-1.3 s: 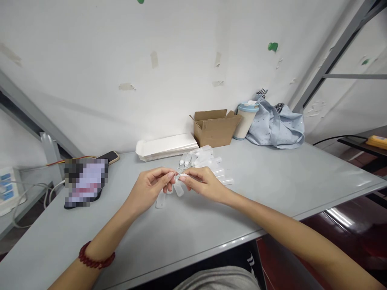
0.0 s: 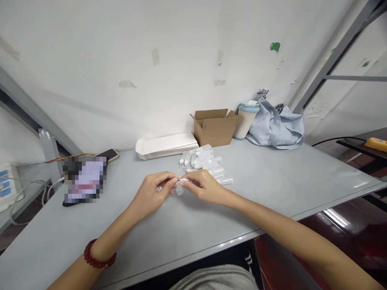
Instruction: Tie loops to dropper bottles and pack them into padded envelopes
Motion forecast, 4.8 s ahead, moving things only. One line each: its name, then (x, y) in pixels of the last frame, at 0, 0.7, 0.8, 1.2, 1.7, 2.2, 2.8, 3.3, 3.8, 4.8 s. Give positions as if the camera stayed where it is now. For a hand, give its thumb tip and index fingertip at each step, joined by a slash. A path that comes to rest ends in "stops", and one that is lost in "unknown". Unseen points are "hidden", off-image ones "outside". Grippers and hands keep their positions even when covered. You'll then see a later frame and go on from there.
small translucent dropper bottle: (183, 182) (183, 183) (183, 183) (178, 176) (167, 193) (165, 196) stops
small translucent dropper bottle: hidden hidden hidden hidden hidden hidden hidden (200, 151) (189, 162) (188, 170)
left hand: (178, 180)/(180, 186) (178, 181)/(180, 187) (179, 180)/(180, 187) (165, 173)/(161, 183) (161, 175)/(150, 186) (164, 170)/(159, 179) (165, 169)/(163, 179) (167, 171)/(164, 181) (170, 171)/(167, 161) (175, 172)/(174, 180)
right hand: (180, 182)/(184, 191) (181, 184)/(185, 192) (181, 184)/(185, 192) (189, 164)/(181, 164) (206, 163)/(194, 163) (208, 165)/(195, 161) (199, 166)/(194, 162) (207, 163)/(193, 156) (195, 160)/(189, 158) (190, 161)/(191, 168)

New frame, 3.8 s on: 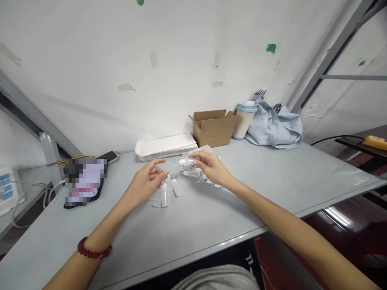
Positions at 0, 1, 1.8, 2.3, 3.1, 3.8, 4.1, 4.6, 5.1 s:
small translucent dropper bottle: (189, 163) (187, 171) (187, 171) (186, 169) (181, 173) (181, 176) (183, 172) (172, 183) (185, 195)
left hand: (170, 171)/(167, 162) (174, 173)/(174, 181) (174, 173)/(174, 181) (174, 172)/(173, 181) (170, 172)/(170, 180) (173, 176)/(173, 182) (170, 168)/(173, 177) (160, 168)/(152, 180) (169, 177)/(155, 185)
right hand: (194, 161)/(188, 158) (189, 162)/(190, 168) (190, 161)/(190, 167) (190, 161)/(189, 166) (185, 170)/(185, 175) (186, 171)/(187, 182) (186, 165)/(189, 179) (190, 177)/(190, 175) (189, 174)/(186, 170)

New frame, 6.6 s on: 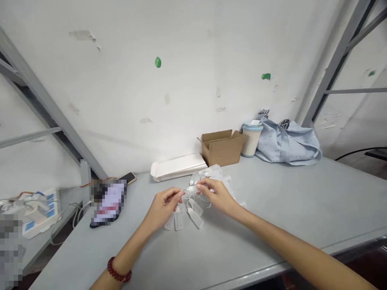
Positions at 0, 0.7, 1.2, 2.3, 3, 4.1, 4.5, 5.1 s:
small translucent dropper bottle: (193, 190) (193, 192) (194, 193) (193, 196) (191, 200) hidden hidden hidden
left hand: (184, 192)/(183, 201) (185, 195)/(186, 203) (184, 196)/(186, 202) (186, 195)/(185, 208) (167, 187)/(168, 195) (191, 208)/(195, 200) (190, 206)/(197, 204) (192, 207)/(196, 193)
right hand: (197, 185)/(194, 189) (196, 185)/(195, 192) (198, 187)/(197, 195) (197, 189)/(195, 198) (192, 202)/(193, 202) (190, 240)/(190, 221) (191, 233)/(203, 232) (193, 181)/(192, 186)

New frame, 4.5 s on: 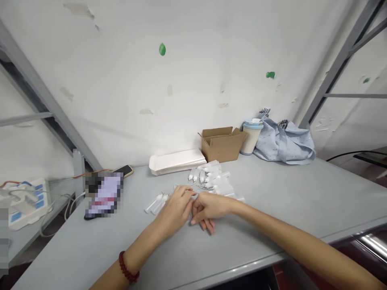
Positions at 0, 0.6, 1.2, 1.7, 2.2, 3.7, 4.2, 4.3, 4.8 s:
small translucent dropper bottle: hidden hidden (195, 188) (197, 191) (196, 193) (194, 192) (192, 199) (192, 201) (192, 196)
left hand: (191, 201)/(197, 199) (193, 202)/(197, 188) (187, 186)/(187, 182) (188, 188)/(189, 190) (189, 189)/(192, 194) (178, 181)/(181, 186) (187, 193)/(187, 207) (188, 195)/(187, 209) (180, 186)/(180, 195)
right hand: (191, 227)/(203, 227) (193, 176)/(191, 181) (196, 190)/(194, 192) (199, 194)/(194, 193) (197, 195)/(191, 196) (197, 197)/(190, 196) (195, 203)/(188, 204) (195, 205)/(189, 205) (194, 201)/(185, 195)

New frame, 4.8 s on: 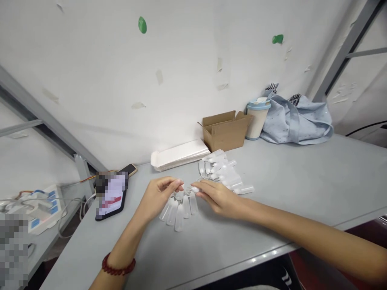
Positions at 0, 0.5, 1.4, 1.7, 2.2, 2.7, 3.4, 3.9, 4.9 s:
small translucent dropper bottle: (196, 189) (195, 192) (184, 203) (188, 195) (188, 195) (188, 195) (188, 195) hidden hidden
small translucent dropper bottle: hidden hidden (214, 160) (214, 160) (214, 157) (201, 176) (204, 180) (201, 184) (201, 186)
left hand: (182, 180)/(184, 189) (191, 187)/(190, 200) (174, 181)/(167, 194) (166, 171)/(168, 179) (175, 175)/(177, 179) (185, 175)/(188, 181) (188, 181)/(191, 180) (190, 183)/(191, 182) (192, 184)/(192, 185)
right hand: (198, 194)/(189, 188) (198, 197)/(189, 193) (216, 163)/(212, 161) (219, 161)/(216, 160) (217, 157)/(212, 155) (205, 173)/(197, 173) (200, 181)/(199, 186) (198, 187)/(195, 189) (197, 190)/(197, 194)

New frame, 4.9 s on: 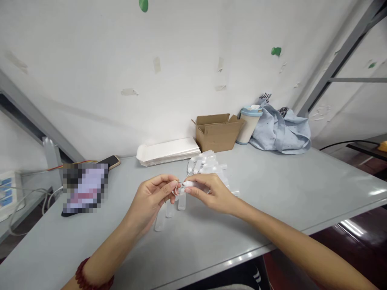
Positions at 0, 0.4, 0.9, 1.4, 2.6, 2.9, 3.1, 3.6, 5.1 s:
small translucent dropper bottle: (189, 184) (188, 187) (189, 184) (189, 190) (188, 186) (188, 184) (188, 184) (161, 183) (175, 193)
small translucent dropper bottle: hidden hidden hidden hidden hidden hidden hidden (203, 160) (191, 176)
left hand: (179, 181)/(180, 183) (179, 185)/(179, 187) (180, 183)/(180, 181) (184, 187)/(183, 192) (184, 185)/(183, 188) (184, 183)/(182, 186) (183, 184)/(182, 187) (155, 170)/(155, 175) (176, 181)/(176, 181)
right hand: (184, 189)/(183, 192) (185, 191)/(184, 194) (186, 188)/(185, 189) (187, 193)/(187, 197) (186, 191)/(184, 190) (186, 189)/(186, 191) (185, 190)/(184, 191) (203, 163)/(201, 165) (197, 179)/(189, 177)

